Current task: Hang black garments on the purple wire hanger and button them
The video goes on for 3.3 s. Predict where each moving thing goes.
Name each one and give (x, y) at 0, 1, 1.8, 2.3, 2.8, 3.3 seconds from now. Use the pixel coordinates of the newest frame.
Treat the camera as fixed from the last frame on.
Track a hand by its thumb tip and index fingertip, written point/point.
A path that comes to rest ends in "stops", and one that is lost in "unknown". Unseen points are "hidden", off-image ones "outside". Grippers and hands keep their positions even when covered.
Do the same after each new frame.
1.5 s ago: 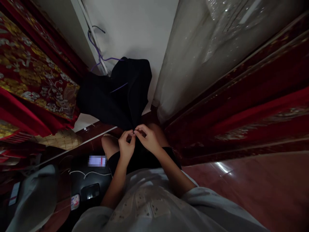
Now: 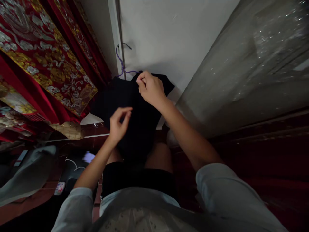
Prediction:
black garment: (134, 113) (130, 106) (140, 121) (130, 122) (136, 109) (135, 110)
left hand: (130, 114)/(133, 110) (94, 112)/(98, 120) (132, 127)/(134, 124) (103, 105)/(105, 106) (100, 87)/(101, 86) (103, 86)/(102, 84)
right hand: (137, 80)/(137, 82) (133, 115)/(132, 118) (135, 96)/(131, 91) (141, 98)/(144, 100) (160, 76)/(163, 76) unknown

